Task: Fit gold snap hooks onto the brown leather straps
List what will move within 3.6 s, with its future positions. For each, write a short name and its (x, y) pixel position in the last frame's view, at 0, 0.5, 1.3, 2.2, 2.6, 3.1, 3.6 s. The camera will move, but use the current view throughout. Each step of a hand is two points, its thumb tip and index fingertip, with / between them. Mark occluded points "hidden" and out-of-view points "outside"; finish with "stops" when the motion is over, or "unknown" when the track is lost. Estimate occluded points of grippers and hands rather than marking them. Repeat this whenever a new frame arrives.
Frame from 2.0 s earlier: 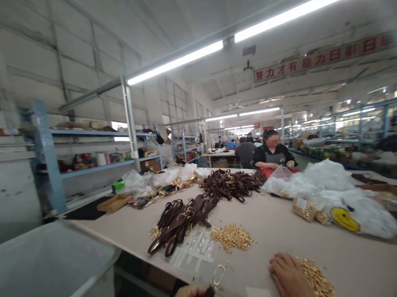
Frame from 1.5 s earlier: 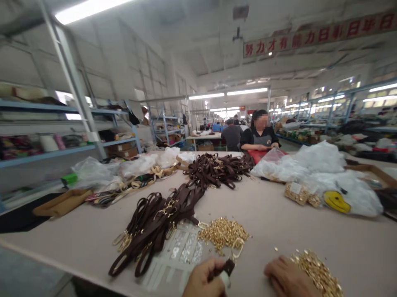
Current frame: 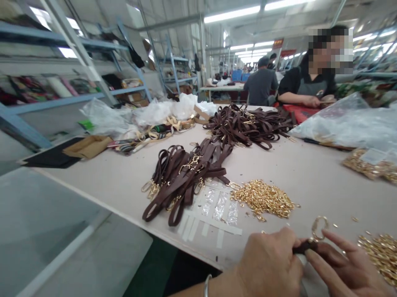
brown leather strap with gold hook: (303, 247) outside outside stops
brown leather strap with gold hook: hidden hidden (227, 247) (261, 273) (262, 268) (268, 275) (272, 282)
left hand: (302, 260)/(306, 251) (205, 177)/(198, 170) (217, 232)/(229, 231) (269, 287)/(274, 258) (263, 283)/(275, 252) (268, 291)/(280, 260) (279, 291)/(290, 267)
right hand: (314, 257)/(324, 233) outside (268, 248)/(259, 232) (274, 274)/(271, 274) (279, 275)/(272, 270) (284, 278)/(278, 273) (286, 279)/(274, 268)

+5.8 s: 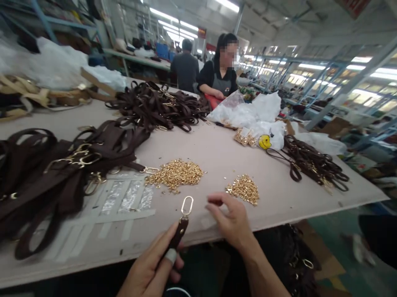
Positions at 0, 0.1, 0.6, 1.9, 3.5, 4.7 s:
brown leather strap with gold hook: (176, 238) (175, 236) (167, 238) (174, 234) (287, 156) hidden
left hand: (177, 247)/(180, 223) (176, 244)/(179, 223) (172, 248)/(176, 231) (169, 246)/(177, 232) (65, 176)/(58, 175) (40, 196)/(50, 187)
right hand: (211, 205)/(209, 200) (229, 189)/(227, 185) (226, 178)/(223, 177) (180, 235)/(176, 238) (294, 158)/(290, 164) (177, 200)/(175, 202)

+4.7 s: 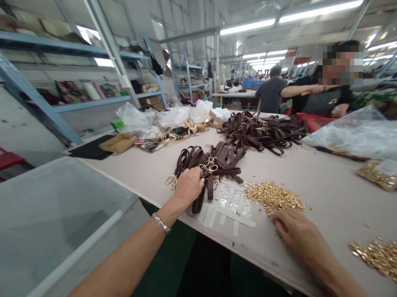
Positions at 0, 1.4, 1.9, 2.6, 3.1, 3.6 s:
brown leather strap with gold hook: (198, 196) (278, 258) (276, 257) (285, 254) (273, 254) (270, 252)
left hand: (201, 179)/(203, 176) (279, 255)/(300, 257) (277, 257)/(295, 261) (282, 265)/(301, 257) (275, 260)/(281, 244) (284, 266)/(286, 255)
right hand: (276, 220)/(272, 221) (290, 257)/(293, 257) (288, 255)/(292, 254) (288, 256)/(294, 256) (357, 247)/(344, 242) (337, 246)/(334, 242)

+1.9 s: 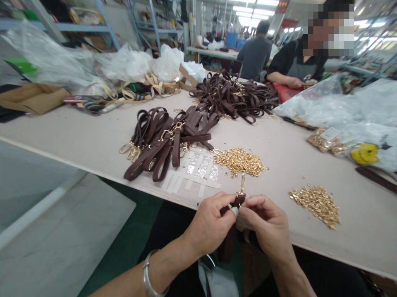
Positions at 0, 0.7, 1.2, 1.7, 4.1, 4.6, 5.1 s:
brown leather strap with gold hook: (233, 211) (241, 208) (231, 209) (229, 209) (290, 221) hidden hidden
brown leather strap with gold hook: hidden hidden hidden hidden hidden (164, 154) (167, 176)
left hand: (234, 211)/(248, 212) (237, 217)/(253, 208) (232, 214)/(239, 201) (239, 217)/(242, 209) (190, 139)/(183, 134) (178, 133)/(177, 135) (184, 161)/(186, 153)
right hand: (243, 209)/(247, 207) (243, 210)/(248, 209) (294, 194)/(286, 192) (282, 196)/(280, 193) (321, 201)/(311, 204) (385, 195)/(387, 190) (231, 178)/(229, 178)

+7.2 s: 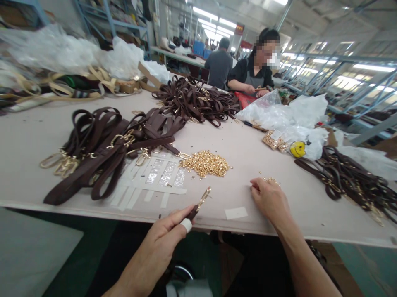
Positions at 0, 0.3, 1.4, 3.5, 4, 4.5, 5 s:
left hand: (192, 219)/(198, 205) (201, 231)/(204, 216) (197, 226)/(205, 217) (113, 144)/(108, 140) (116, 143)/(109, 144) (115, 149)/(110, 147) (99, 162)/(95, 159)
right hand: (255, 186)/(251, 183) (253, 185)/(249, 181) (205, 221)/(206, 220) (343, 182)/(342, 185) (200, 181)/(196, 178) (196, 183)/(193, 187) (208, 197)/(209, 191)

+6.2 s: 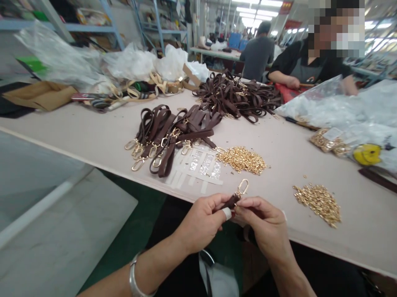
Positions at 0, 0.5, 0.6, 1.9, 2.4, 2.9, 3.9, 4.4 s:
brown leather strap with gold hook: (228, 204) (229, 205) (231, 204) (226, 209) (230, 210) (231, 205) (234, 215) (246, 225)
left hand: (237, 209)/(245, 200) (234, 214)/(249, 201) (233, 213)/(249, 200) (235, 217)/(235, 206) (239, 220)/(237, 212) (240, 212)/(242, 206) (242, 224)/(243, 220) (231, 215)/(233, 204)
right hand: (239, 209)/(240, 208) (240, 208)/(242, 209) (240, 208)/(242, 208) (296, 186)/(288, 183) (290, 184)/(283, 180) (241, 210)/(240, 207) (244, 222)/(246, 208) (265, 210)/(256, 214)

